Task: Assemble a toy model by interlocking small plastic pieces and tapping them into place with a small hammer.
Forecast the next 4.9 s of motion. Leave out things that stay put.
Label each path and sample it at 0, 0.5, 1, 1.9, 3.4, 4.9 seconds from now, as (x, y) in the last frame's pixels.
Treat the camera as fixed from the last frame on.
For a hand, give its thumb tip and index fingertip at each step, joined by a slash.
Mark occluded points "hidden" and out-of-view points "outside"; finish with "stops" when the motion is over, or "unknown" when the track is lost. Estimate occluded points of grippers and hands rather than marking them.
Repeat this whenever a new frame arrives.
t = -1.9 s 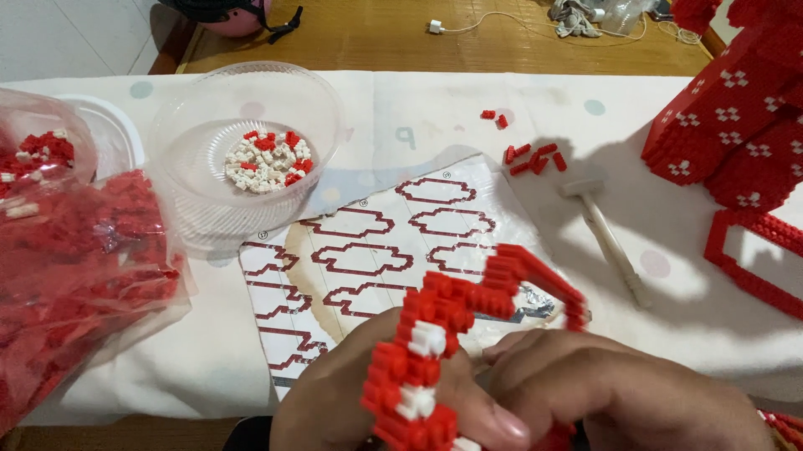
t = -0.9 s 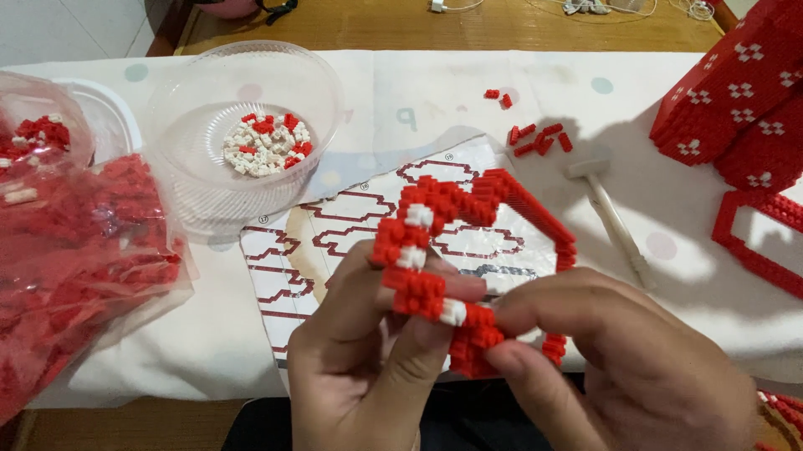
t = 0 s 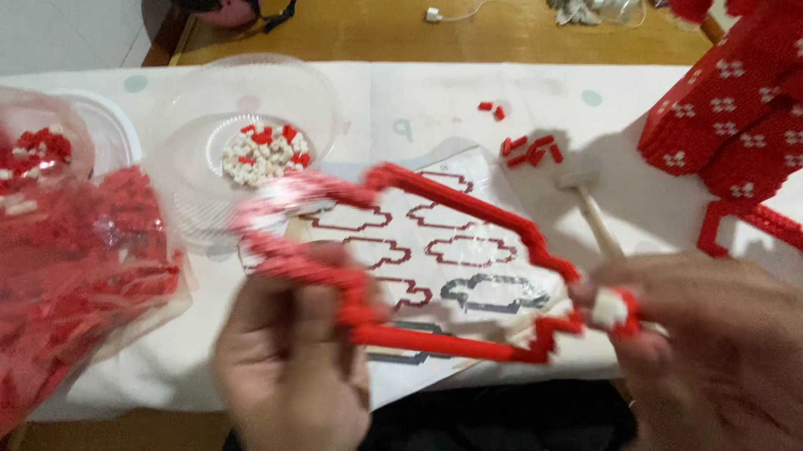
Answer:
red brick ring with white accents: (408, 263) (411, 197) (424, 211) (424, 211) (424, 211) (455, 250)
small red and white brick cluster: (612, 309) (503, 299) (501, 315) (505, 314) (537, 284) (421, 308)
left hand: (318, 285)/(325, 258) (351, 245)/(349, 223) (504, 314)/(508, 297) (499, 321)/(486, 300) (367, 269)/(384, 250) (400, 329)/(389, 262)
right hand: (636, 321)/(632, 289) (524, 303)/(513, 295) (512, 322)/(534, 319) (526, 322)/(514, 295) (544, 286)/(551, 258) (430, 313)/(428, 300)

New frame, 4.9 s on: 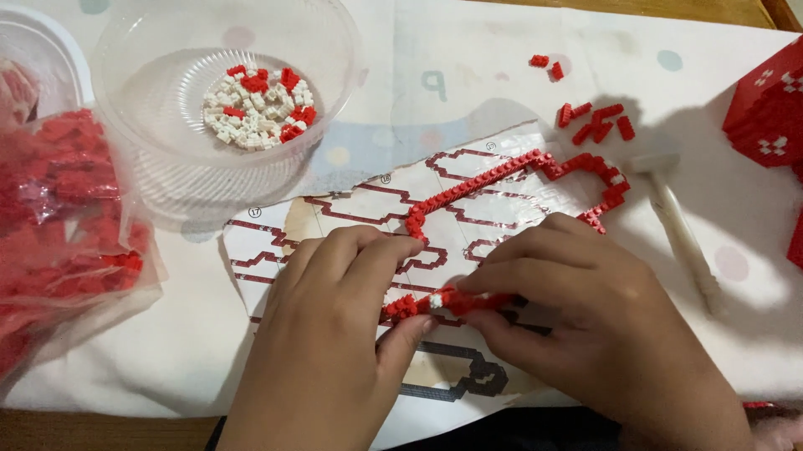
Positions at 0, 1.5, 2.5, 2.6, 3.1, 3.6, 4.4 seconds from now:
small red and white brick cluster: (452, 301) (450, 298) (441, 295) (441, 295) (441, 294) (437, 296) (429, 305)
left hand: (423, 320)/(416, 243) (429, 310)/(422, 296) (423, 305)/(416, 308) (423, 305)/(416, 307) (426, 304)/(412, 304) (419, 305)/(412, 304) (430, 320)/(421, 292)
right hand: (464, 308)/(464, 294) (469, 312)/(449, 295) (467, 308)/(462, 306) (465, 307)/(458, 303) (463, 304)/(455, 306) (454, 311)/(446, 293) (453, 306)/(431, 290)

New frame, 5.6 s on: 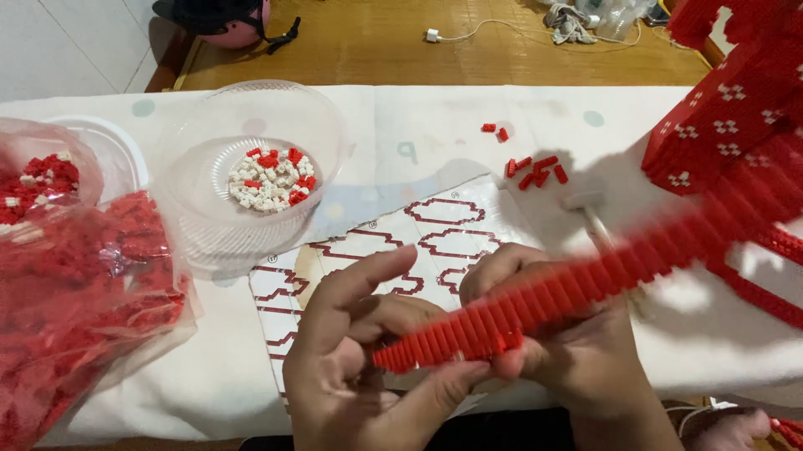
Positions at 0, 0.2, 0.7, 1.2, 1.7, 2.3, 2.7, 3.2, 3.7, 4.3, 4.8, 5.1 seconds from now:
red brick ring with white accents: (590, 278) (605, 330) (613, 337) (633, 350) (595, 343) (477, 298) (594, 345) (605, 370) (556, 293) (497, 321) (482, 316) (473, 321)
small red and white brick cluster: hidden hidden hidden hidden hidden hidden (474, 342) (492, 359) (496, 355) (504, 333) (473, 287) (458, 289)
left hand: (495, 360)/(406, 255) (498, 379)/(420, 302) (494, 401)/(431, 341) (462, 448)/(443, 428) outside/(480, 394) (361, 357)/(329, 307) (465, 380)/(440, 325) (489, 420)/(468, 337) (491, 358)/(450, 275) (470, 335)/(444, 278) (449, 295)/(451, 253) (446, 295)/(442, 256)
right hand: (505, 361)/(490, 314) (548, 388)/(489, 340) (528, 412)/(488, 349) (520, 403)/(492, 372) (551, 379)/(487, 366) (527, 432)/(509, 363) (513, 387)/(490, 296) (522, 435)/(508, 322) (509, 365)/(512, 320) (492, 336)/(484, 298) (493, 308)/(486, 261) (470, 298)/(457, 279)

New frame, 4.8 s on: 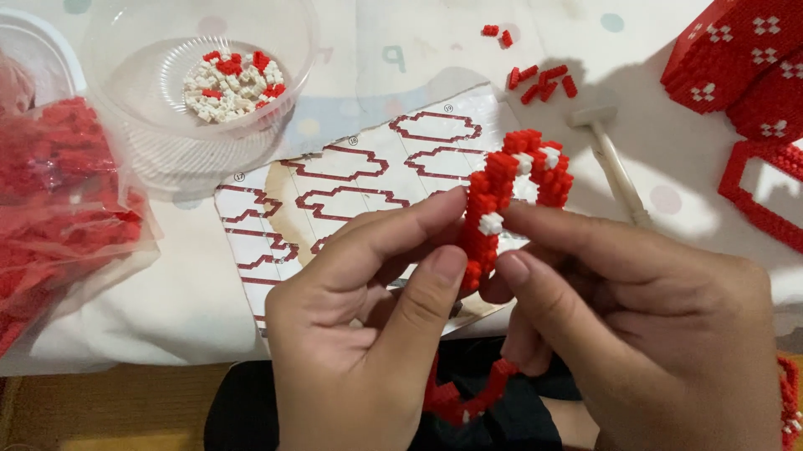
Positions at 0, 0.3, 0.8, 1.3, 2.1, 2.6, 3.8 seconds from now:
red brick ring with white accents: (496, 276) (481, 280) (465, 290) (461, 290) (465, 291) (486, 268) (531, 271)
small red and white brick cluster: (484, 238) (463, 240) (446, 250) (441, 257) (438, 255) (507, 251) (540, 317)
left hand: (455, 250)/(457, 193) (448, 248)/(444, 197) (437, 266)/(439, 216) (431, 274)/(439, 213) (427, 263)/(438, 212) (479, 305)/(444, 198) (493, 395)/(347, 420)
right hand: (507, 263)/(500, 204) (478, 251)/(462, 227) (469, 268)/(453, 246) (459, 278)/(452, 261) (453, 272)/(439, 265) (508, 308)/(498, 237) (541, 343)/(502, 264)

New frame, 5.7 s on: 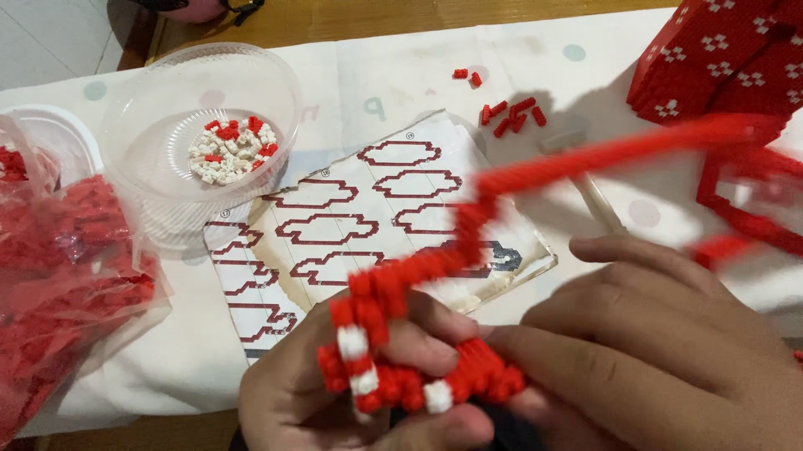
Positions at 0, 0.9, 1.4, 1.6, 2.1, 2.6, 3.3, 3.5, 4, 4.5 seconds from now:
red brick ring with white accents: (540, 257) (412, 332) (434, 311) (445, 309) (498, 255) (479, 260) (471, 289) (469, 293) (463, 292) (455, 298)
small red and white brick cluster: (458, 386) (480, 370) (463, 410) (462, 402) (444, 305) (440, 312) (442, 352) (440, 347) (436, 340) (409, 342)
left hand: (482, 430)/(440, 349) (447, 333)/(453, 370) (441, 373)/(445, 373) (418, 403)/(456, 337) (433, 336)/(417, 306) (422, 338)/(411, 300) (408, 366)/(397, 332) (413, 371)/(405, 332) (410, 368)/(405, 333) (423, 358)/(420, 314)

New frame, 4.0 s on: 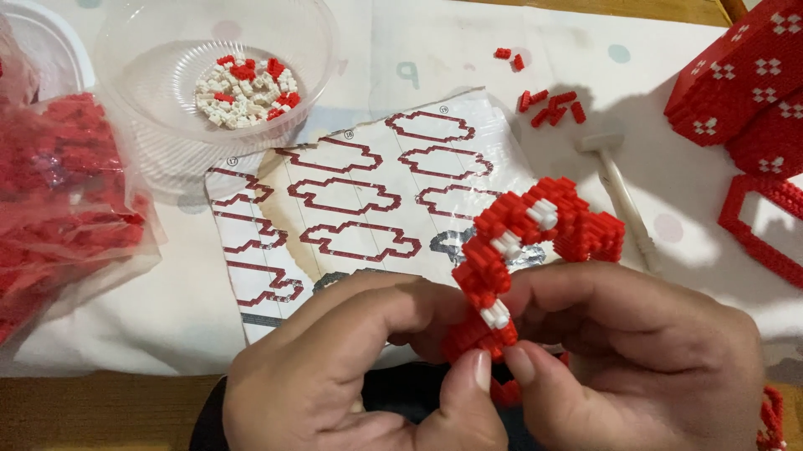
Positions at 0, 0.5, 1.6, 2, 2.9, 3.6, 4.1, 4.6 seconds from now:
red brick ring with white accents: (533, 276) (528, 281) (581, 254) (583, 256) (531, 250) (523, 246) (519, 247) (510, 251)
small red and white brick cluster: (496, 323) (469, 322) (472, 331) (480, 322) hidden hidden hidden hidden
left hand: (473, 350)/(471, 311) (500, 341)/(494, 293) (473, 335)/(437, 260) (469, 314)/(439, 216) (456, 314)/(464, 325) (435, 300)/(447, 313) (447, 310)/(449, 307) (436, 320)/(430, 327)
right hand: (500, 342)/(502, 301) (495, 349)/(481, 303) (524, 354)/(511, 312) (515, 340)/(519, 339) (507, 313)/(509, 317) (520, 309)/(517, 294) (479, 316)/(490, 320) (477, 322)/(483, 326)

